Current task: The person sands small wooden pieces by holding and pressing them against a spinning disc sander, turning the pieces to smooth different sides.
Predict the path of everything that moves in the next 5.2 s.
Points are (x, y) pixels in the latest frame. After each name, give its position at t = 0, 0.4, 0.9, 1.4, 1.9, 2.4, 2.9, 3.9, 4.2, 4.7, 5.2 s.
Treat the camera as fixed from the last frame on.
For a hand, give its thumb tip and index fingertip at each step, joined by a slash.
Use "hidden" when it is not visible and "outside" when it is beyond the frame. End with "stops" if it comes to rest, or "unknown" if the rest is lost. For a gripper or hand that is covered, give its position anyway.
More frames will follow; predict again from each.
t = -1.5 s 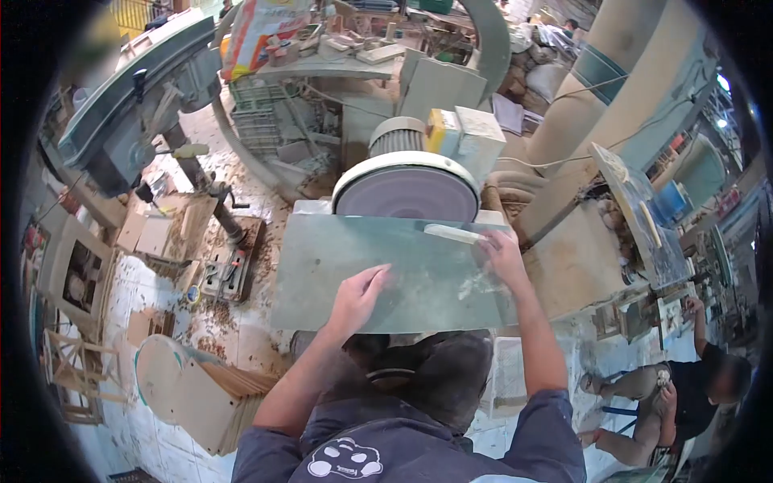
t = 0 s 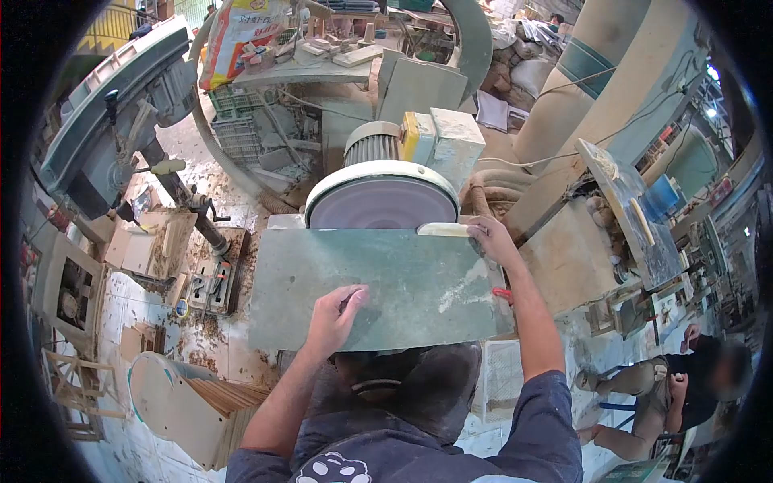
pale knife-shaped wooden piece: (449, 229) (463, 230) (444, 231) (448, 229) (466, 231) (401, 307) (373, 323) (355, 337) (364, 312) (330, 252) (319, 231)
left hand: (360, 295)/(363, 290) (360, 294)/(362, 289) (360, 294)/(362, 289) (361, 295)/(364, 290) (360, 295)/(363, 289) (367, 301)/(368, 267) (347, 308)/(362, 279) (347, 308)/(368, 297) (345, 321)/(355, 310) (307, 257)/(308, 245) (298, 234)/(298, 224)
right hand: (469, 231)/(469, 226) (481, 232)/(480, 226) (465, 231)/(463, 227) (468, 230)/(467, 225) (485, 232)/(484, 228) (431, 328)/(434, 321) (383, 360)/(390, 357) (378, 323)/(389, 289) (385, 304)/(385, 283) (315, 287)/(330, 256) (304, 263)/(328, 232)

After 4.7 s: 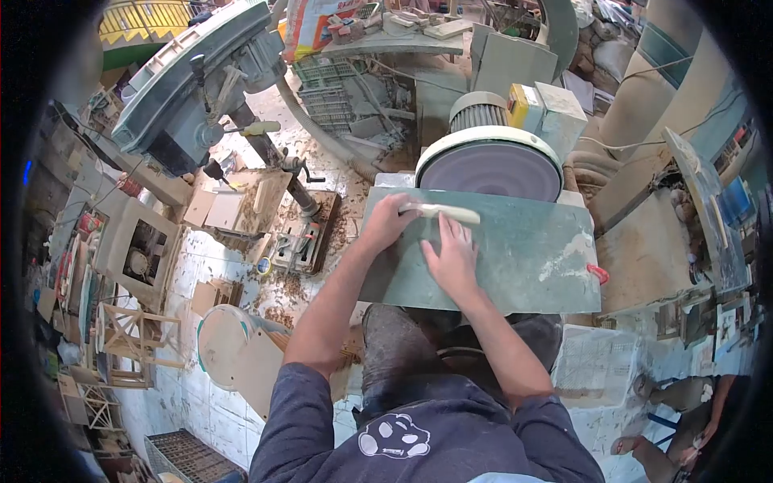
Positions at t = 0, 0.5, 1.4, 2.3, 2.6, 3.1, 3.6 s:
pale knife-shaped wooden piece: (442, 211) (431, 191) (428, 189) (421, 188) (432, 206) (527, 244) (548, 204)
left hand: (418, 214)/(419, 203) (409, 192)/(408, 183) (406, 188)/(406, 178) (397, 187)/(395, 179) (405, 218)/(402, 213) (463, 254)/(463, 245) (466, 247)/(462, 245)
right hand: (425, 244)/(443, 214) (414, 220)/(439, 192) (410, 215)/(435, 191) (404, 215)/(424, 191) (411, 223)/(430, 216) (546, 249)/(543, 238) (568, 207)/(566, 201)

